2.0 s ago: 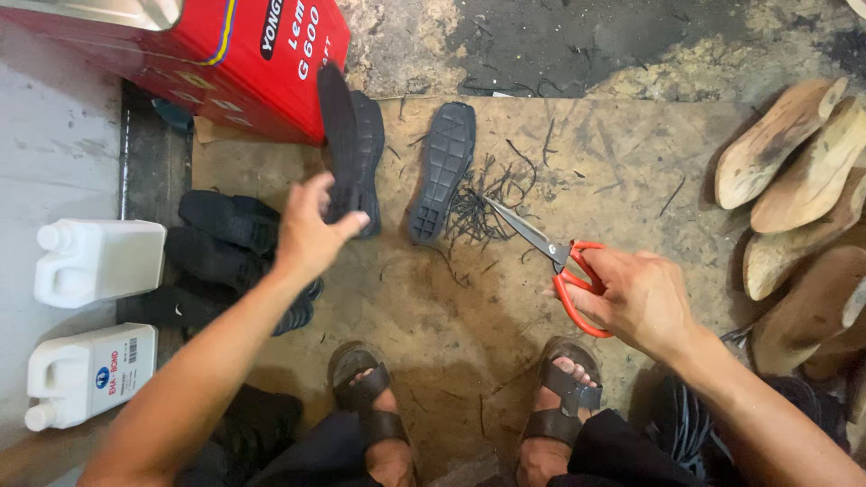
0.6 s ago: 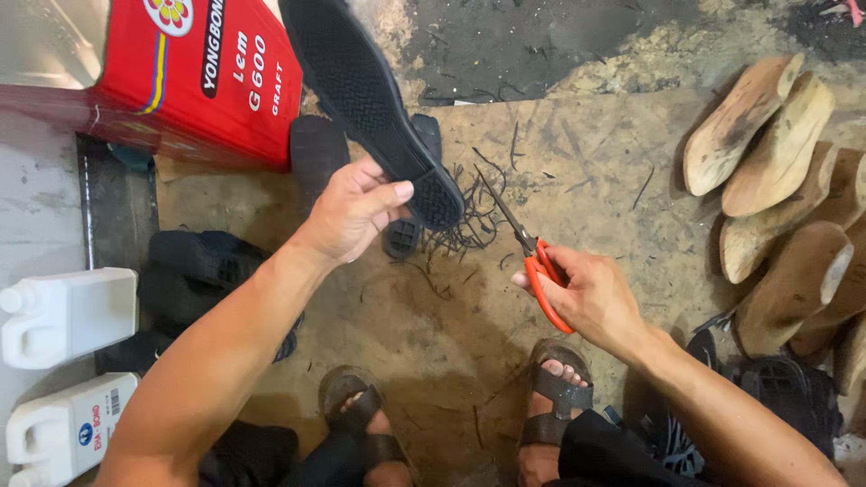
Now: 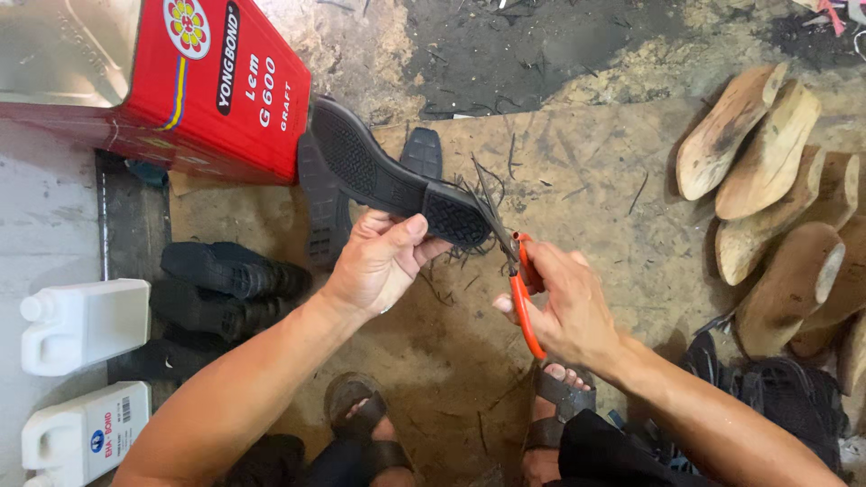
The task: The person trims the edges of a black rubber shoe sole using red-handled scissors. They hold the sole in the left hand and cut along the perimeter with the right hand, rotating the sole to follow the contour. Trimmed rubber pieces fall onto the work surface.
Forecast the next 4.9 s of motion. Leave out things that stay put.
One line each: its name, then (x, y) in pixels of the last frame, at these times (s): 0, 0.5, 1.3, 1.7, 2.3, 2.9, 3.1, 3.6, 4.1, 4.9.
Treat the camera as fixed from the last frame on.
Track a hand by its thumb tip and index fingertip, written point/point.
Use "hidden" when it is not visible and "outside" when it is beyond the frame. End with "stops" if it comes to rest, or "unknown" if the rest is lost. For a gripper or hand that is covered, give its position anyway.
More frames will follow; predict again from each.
red-handled scissors: (514, 260) (513, 280) (529, 261) (539, 268) (522, 270) (527, 273) (526, 271) (527, 275) (549, 311) (533, 265)
black rubber shoe sole: (388, 181) (373, 181) (411, 124) (426, 163) (425, 179) (438, 192) (438, 201) (443, 205) (453, 206) (462, 219)
left hand: (417, 222)/(427, 203) (401, 235)/(410, 207) (422, 181)/(425, 146) (445, 203)/(447, 181) (447, 220)/(445, 190) (439, 215)/(444, 195) (453, 221)/(453, 197) (459, 222)/(459, 195) (451, 216)/(447, 188) (467, 227)/(461, 196)
right hand: (495, 305)/(517, 253) (507, 328)/(541, 305) (524, 301)/(537, 283) (536, 305)/(548, 289) (521, 303)/(529, 290) (523, 305)/(534, 296) (523, 305)/(528, 288) (524, 304)/(523, 284) (528, 290)/(522, 284) (518, 286)/(523, 278)

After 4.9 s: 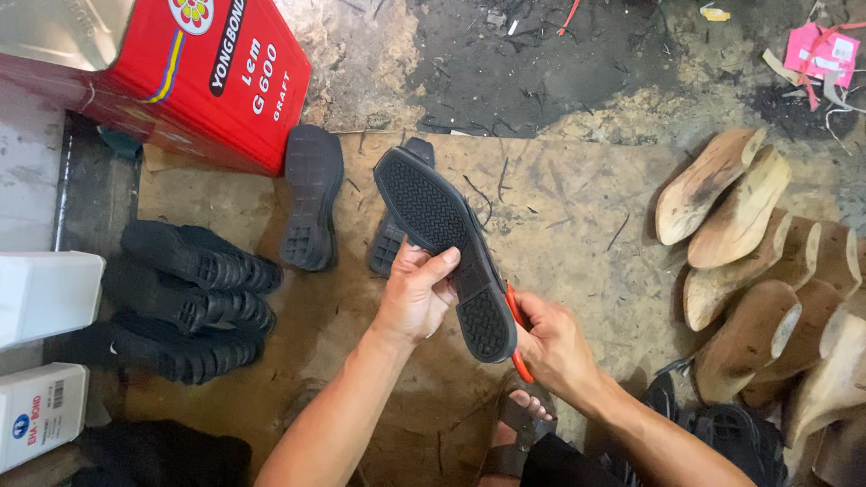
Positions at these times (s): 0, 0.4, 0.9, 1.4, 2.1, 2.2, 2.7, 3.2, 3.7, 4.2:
red-handled scissors: (511, 298) (506, 293) (499, 291) (498, 287) (502, 299) (501, 288) (497, 286) (503, 281) (512, 296) (510, 299)
black rubber shoe sole: (448, 243) (443, 243) (443, 252) (442, 258) (432, 254) (425, 245) (449, 272) (451, 276) (427, 268) (426, 274)
left hand: (452, 253)/(450, 222) (445, 253)/(443, 222) (445, 261)/(442, 226) (445, 270)/(446, 241) (404, 237)/(403, 210) (405, 239)/(405, 212) (426, 257)/(429, 231) (436, 264)/(444, 242) (417, 263)/(431, 241) (417, 270)/(435, 247)
right hand: (494, 316)/(500, 309) (498, 318)/(503, 303) (491, 319)/(510, 318) (496, 318)/(509, 316) (489, 334)/(507, 321) (488, 327)/(515, 314) (479, 325)/(513, 309) (488, 323)/(524, 310) (506, 342)/(535, 318) (506, 346)/(545, 324)

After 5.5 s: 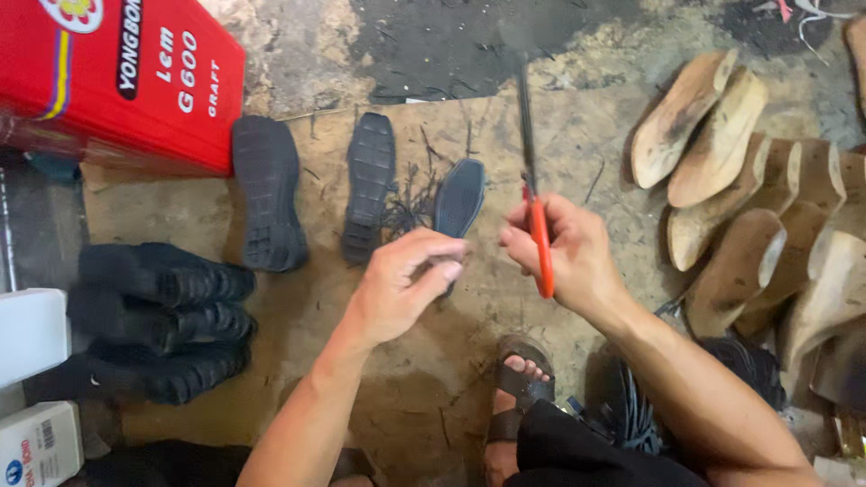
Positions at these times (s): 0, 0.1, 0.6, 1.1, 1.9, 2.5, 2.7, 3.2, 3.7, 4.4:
red-handled scissors: (532, 189) (523, 190) (535, 191) (588, 156) (501, 239) (488, 256) (489, 257) (489, 259) stops
black rubber shoe sole: (456, 216) (456, 216) (455, 218) (497, 212) (333, 187) (327, 189) (328, 190) (340, 193) (354, 199) (387, 213)
left hand: (454, 269)/(459, 246) (468, 284)/(474, 264) (450, 287)/(425, 236) (427, 267)/(432, 222) (365, 210)/(356, 175) (357, 211)/(348, 177) (360, 213)/(351, 177) (369, 222)/(363, 188) (390, 231)/(397, 208) (409, 257)/(418, 226)
right hand: (504, 239)/(511, 225) (505, 235)/(513, 223) (515, 223)/(525, 217) (558, 180)/(557, 177) (482, 278)/(491, 259) (478, 299)/(518, 277) (479, 300)/(521, 281) (480, 304)/(512, 275) (483, 301)/(519, 281) (486, 306)/(511, 282)

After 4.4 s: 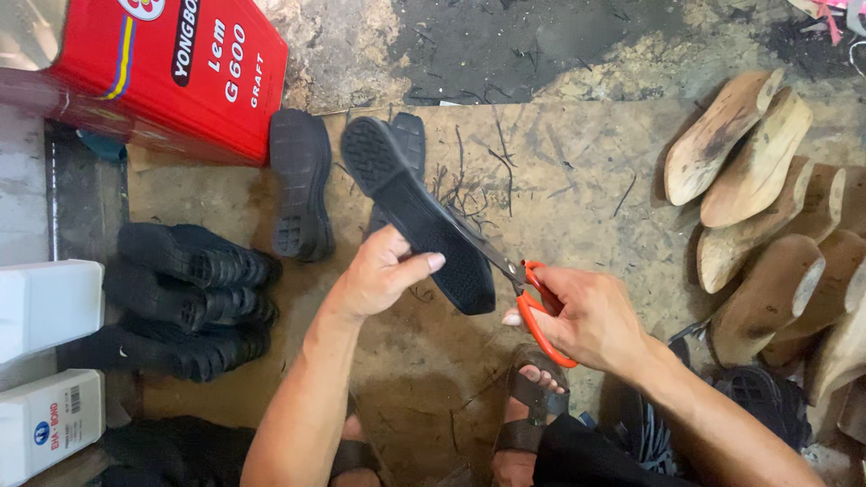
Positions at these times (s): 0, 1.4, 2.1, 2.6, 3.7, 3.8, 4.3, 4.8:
red-handled scissors: (518, 276) (509, 270) (512, 265) (514, 282) (513, 259) (516, 262) (526, 283) (538, 261)
black rubber shoe sole: (418, 216) (455, 262) (472, 277) (444, 238) (469, 258) (464, 256) (428, 251) (392, 249)
left hand: (436, 261)/(448, 232) (448, 232)/(445, 199) (460, 247)/(467, 222) (411, 212)/(429, 194) (445, 240)/(459, 224) (444, 238)/(456, 227) (417, 252)/(433, 225) (398, 237)/(420, 182)
right hand: (511, 317)/(537, 295) (510, 301)/(529, 295) (508, 298)/(528, 285) (507, 316)/(518, 284) (496, 304)/(528, 280) (500, 306)/(539, 288) (524, 332)/(572, 313) (527, 303)/(559, 286)

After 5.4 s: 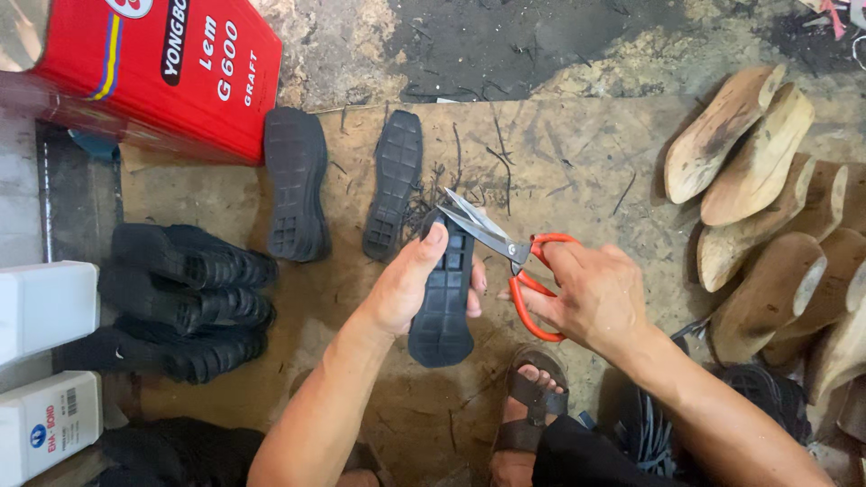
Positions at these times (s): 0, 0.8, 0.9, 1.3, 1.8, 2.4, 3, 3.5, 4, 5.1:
red-handled scissors: (520, 253) (525, 256) (531, 256) (529, 253) (535, 242) (518, 250) (524, 255) (525, 253) (510, 257) (513, 278)
black rubber shoe sole: (444, 288) (414, 292) (414, 291) (415, 299) (276, 157) (289, 174) (288, 182) stops
black rubber shoe sole: (394, 184) (394, 184) (394, 184) (394, 184) (394, 184) (394, 184) (392, 171) (343, 155) (394, 202) (368, 187)
left hand: (431, 227)/(474, 269) (430, 231)/(468, 220) (431, 233)/(464, 233) (440, 243)/(461, 263) (248, 166)/(210, 159) (321, 228)/(297, 206) (399, 233)/(371, 200) (390, 205)/(401, 184) (421, 225)/(428, 204) (399, 231)/(402, 194)
right hand: (518, 292)/(545, 261) (532, 295)/(557, 262) (539, 297)/(564, 262) (542, 292)/(566, 254) (540, 281)/(563, 250) (523, 286)/(554, 266) (525, 284)/(546, 271) (517, 288)/(540, 280) (493, 304)/(518, 260) (504, 326)/(526, 291)

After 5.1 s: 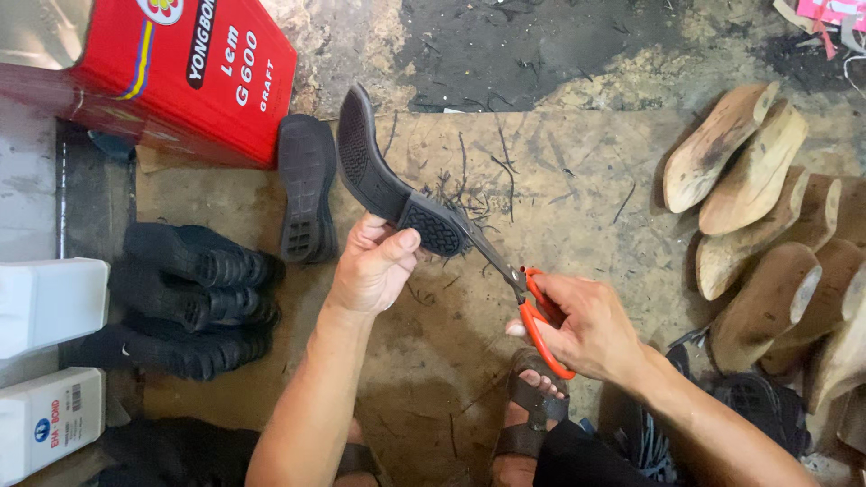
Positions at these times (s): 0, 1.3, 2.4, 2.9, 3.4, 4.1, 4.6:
red-handled scissors: (520, 283) (530, 280) (524, 291) (520, 289) (522, 292) (540, 268) (521, 266)
black rubber shoe sole: (387, 189) (443, 205) (414, 190) (426, 209) (437, 220) (458, 224) (436, 222)
left hand: (410, 235)/(413, 200) (466, 275)/(476, 238) (436, 235)/(437, 205) (445, 238)/(451, 218) (457, 246)/(457, 220) (473, 252)/(475, 226) (436, 231)/(425, 195)
right hand: (511, 330)/(532, 296) (511, 316)/(520, 298) (516, 324)/(535, 310) (517, 331)/(528, 303) (514, 330)/(521, 310) (536, 309)/(521, 296) (506, 308)/(530, 282)

